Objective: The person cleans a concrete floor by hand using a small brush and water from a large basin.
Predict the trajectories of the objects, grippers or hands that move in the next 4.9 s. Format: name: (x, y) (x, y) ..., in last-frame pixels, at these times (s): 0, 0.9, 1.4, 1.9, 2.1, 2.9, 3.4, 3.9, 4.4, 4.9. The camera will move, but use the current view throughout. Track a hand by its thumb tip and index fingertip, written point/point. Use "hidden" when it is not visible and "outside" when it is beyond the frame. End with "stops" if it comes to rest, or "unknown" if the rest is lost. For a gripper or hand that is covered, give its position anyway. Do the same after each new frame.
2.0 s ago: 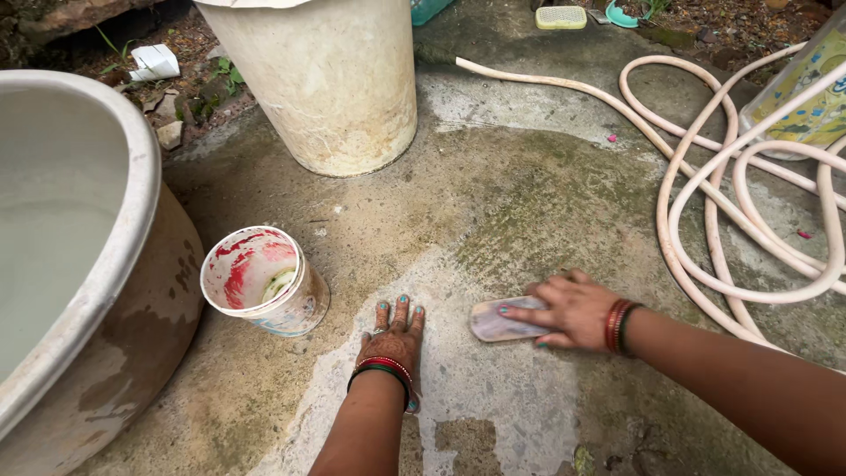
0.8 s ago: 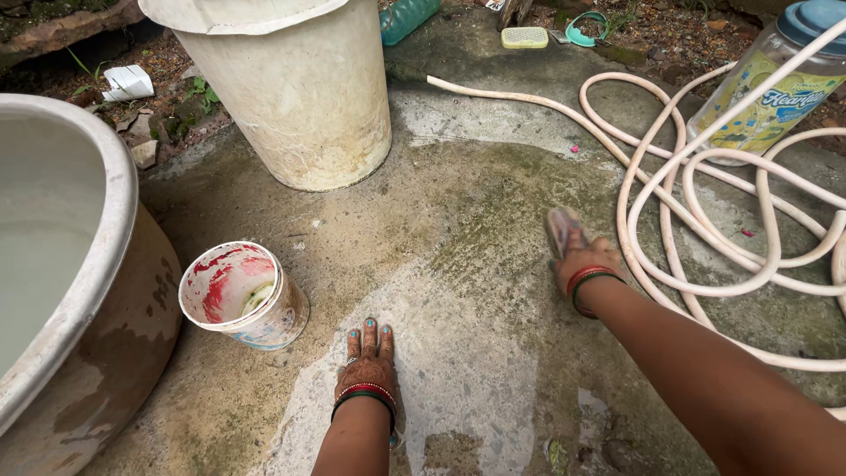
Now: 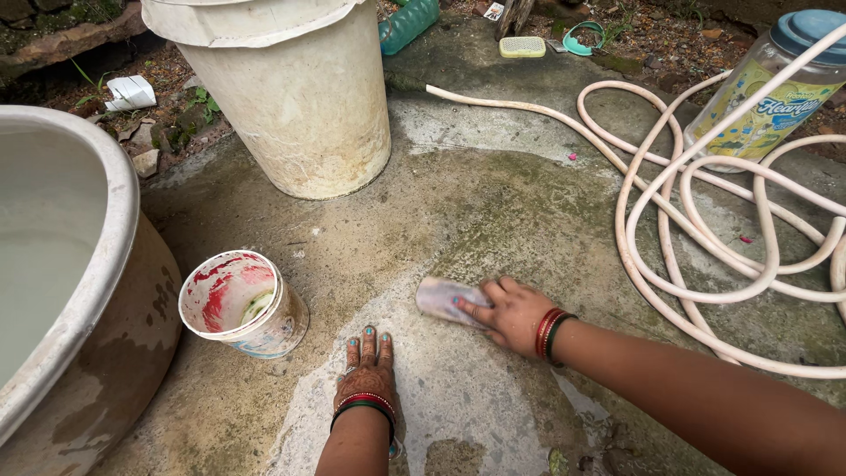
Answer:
small scrub brush: (453, 301) (537, 217) (568, 216) (512, 230) (418, 308) (321, 268) (323, 262) (333, 250) (323, 241) (423, 294)
small white pail with red paint stains: (245, 305) (245, 305) (245, 305) (245, 305) (245, 305) (245, 305) (245, 305) (227, 310) (203, 366) (186, 366)
left hand: (394, 429)/(384, 331) (395, 435)/(383, 329) (394, 422)/(386, 328) (401, 404)/(380, 336) (403, 356)/(392, 289) (334, 306)/(314, 268) (341, 308)/(315, 262) (337, 286)/(321, 249) (320, 250)/(301, 264) (349, 400)/(338, 316)
right hand: (491, 326)/(466, 293) (533, 225)/(551, 250) (538, 231)/(577, 241) (493, 271)/(509, 247) (447, 336)/(423, 285) (495, 341)/(463, 257) (494, 343)/(462, 258) (497, 345)/(464, 258) (498, 344)/(464, 256) (455, 309)/(423, 248)

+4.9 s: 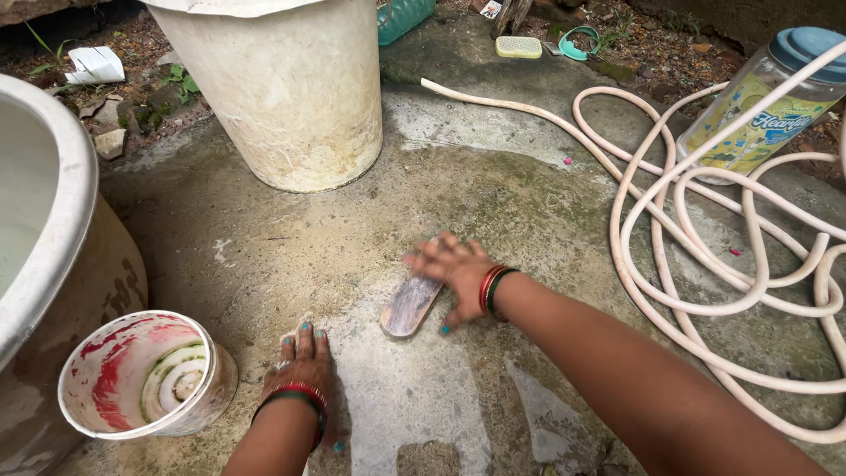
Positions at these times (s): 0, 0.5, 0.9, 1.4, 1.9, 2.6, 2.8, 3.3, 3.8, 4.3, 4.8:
small scrub brush: (412, 301) (526, 227) (630, 228) (563, 195) (559, 175) (452, 175) (401, 215) (517, 240) (534, 253) (536, 283) (495, 302)
left hand: (328, 411)/(321, 320) (334, 449)/(319, 328) (352, 438)/(338, 330) (315, 383)/(305, 341) (323, 380)/(318, 346) (325, 384)/(321, 343) (326, 397)/(317, 335) (334, 447)/(315, 334) (324, 440)/(304, 378) (316, 451)/(303, 381) (324, 457)/(308, 378)
right hand: (445, 319)/(415, 253) (518, 258)/(552, 232) (607, 228)/(643, 236) (544, 212)/(583, 191) (529, 192)/(573, 174) (430, 197)/(464, 173) (411, 246)/(424, 214) (528, 277)/(538, 235) (550, 289)/(558, 246) (554, 316)/(560, 273) (522, 335)/(512, 295)

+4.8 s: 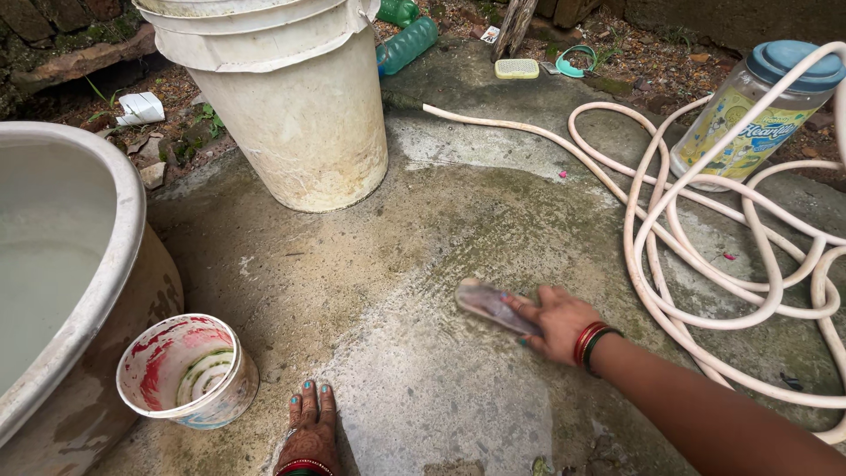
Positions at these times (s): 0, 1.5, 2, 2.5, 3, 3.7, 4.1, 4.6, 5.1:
small scrub brush: (498, 308) (441, 345) (460, 313) (423, 354) (515, 350) (628, 331) (650, 351) (596, 351) (616, 354)
left hand: (341, 457)/(326, 384) (348, 470)/(327, 386) (347, 457)/(327, 384) (340, 467)/(326, 384) outside/(327, 414) outside/(329, 449) outside/(328, 455) outside/(329, 456) outside
right hand: (524, 339)/(514, 302) (478, 368)/(455, 333) (491, 335)/(479, 304) (460, 389)/(433, 354) (551, 392)/(525, 347) (603, 361)/(638, 330) (630, 383)/(662, 351) (573, 384)/(603, 346) (589, 393)/(612, 349)

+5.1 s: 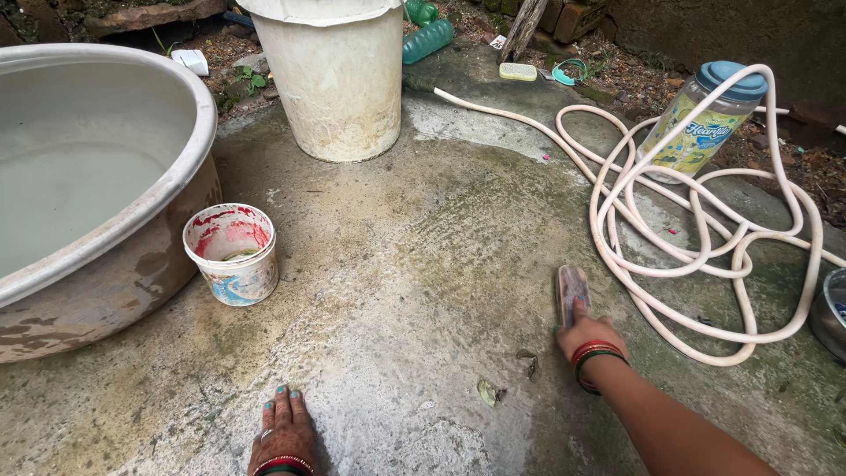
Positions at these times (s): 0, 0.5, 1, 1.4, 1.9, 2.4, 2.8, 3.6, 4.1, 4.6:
small scrub brush: (574, 297) (509, 304) (447, 306) (365, 373) (349, 360) (373, 327) (433, 277) (294, 353) (323, 324) (337, 312)
left hand: (315, 450)/(292, 389) (327, 471)/(289, 395) outside/(289, 401) outside/(288, 401) (331, 463)/(295, 393) (324, 467)/(297, 399) outside/(209, 418) outside/(215, 410) outside/(211, 412) outside/(212, 413)
right hand: (548, 326)/(571, 296) (506, 338)/(521, 305) (458, 339)/(464, 310) (402, 408)/(376, 372) (381, 391)/(367, 354) (397, 357)/(381, 326) (418, 308)/(438, 276) (312, 399)/(307, 355) (329, 368)/(331, 324) (335, 356)/(343, 314)

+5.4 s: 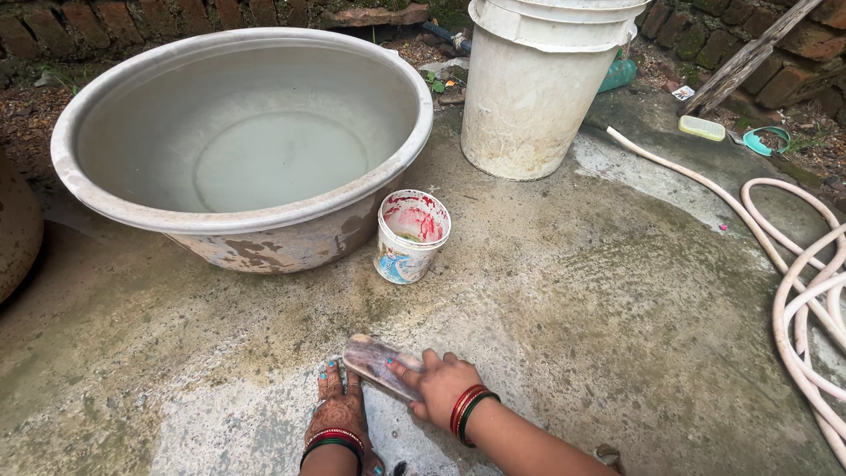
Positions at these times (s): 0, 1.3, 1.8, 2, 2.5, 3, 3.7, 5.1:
small scrub brush: (383, 366) (442, 298) (450, 291) (430, 296) (484, 285) (448, 309) (389, 327) (354, 301)
small white pail with red paint stains: (412, 237) (428, 218) (434, 212) (439, 205) stops
left hand: (377, 470)/(348, 365) (377, 469)/(342, 367) (377, 459)/(343, 368) (377, 454)/(344, 368) (378, 449)/(345, 366) (365, 400)/(348, 385) (368, 368)/(374, 311) (358, 336)/(346, 295)
right hand: (418, 411)/(397, 367) (428, 345)/(441, 305) (448, 333)/(463, 304) (426, 342)/(433, 304) (466, 324)/(483, 290) (434, 354)/(451, 316) (490, 423)/(500, 338) (491, 424)/(499, 337)

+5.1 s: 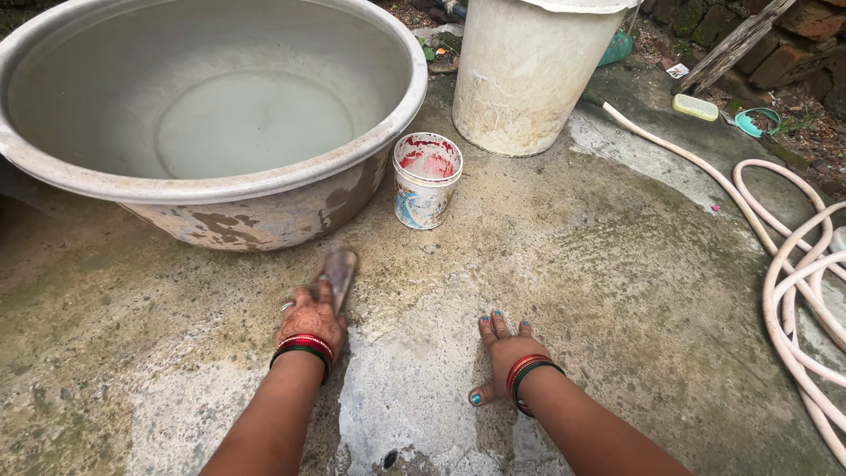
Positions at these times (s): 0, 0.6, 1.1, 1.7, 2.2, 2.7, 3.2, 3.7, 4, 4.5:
small scrub brush: (333, 282) (322, 274) (369, 282) (405, 341) (404, 367) (392, 361) (393, 371) (439, 388) (364, 321) (376, 342)
left hand: (338, 319)/(324, 275) (344, 310)/(321, 273) (379, 319)/(363, 277) (396, 386)/(399, 331) (383, 402)/(393, 354) (368, 394)/(380, 347) (360, 412)/(378, 367) (411, 425)/(420, 378) (365, 365)/(358, 322) (368, 384)/(368, 345)

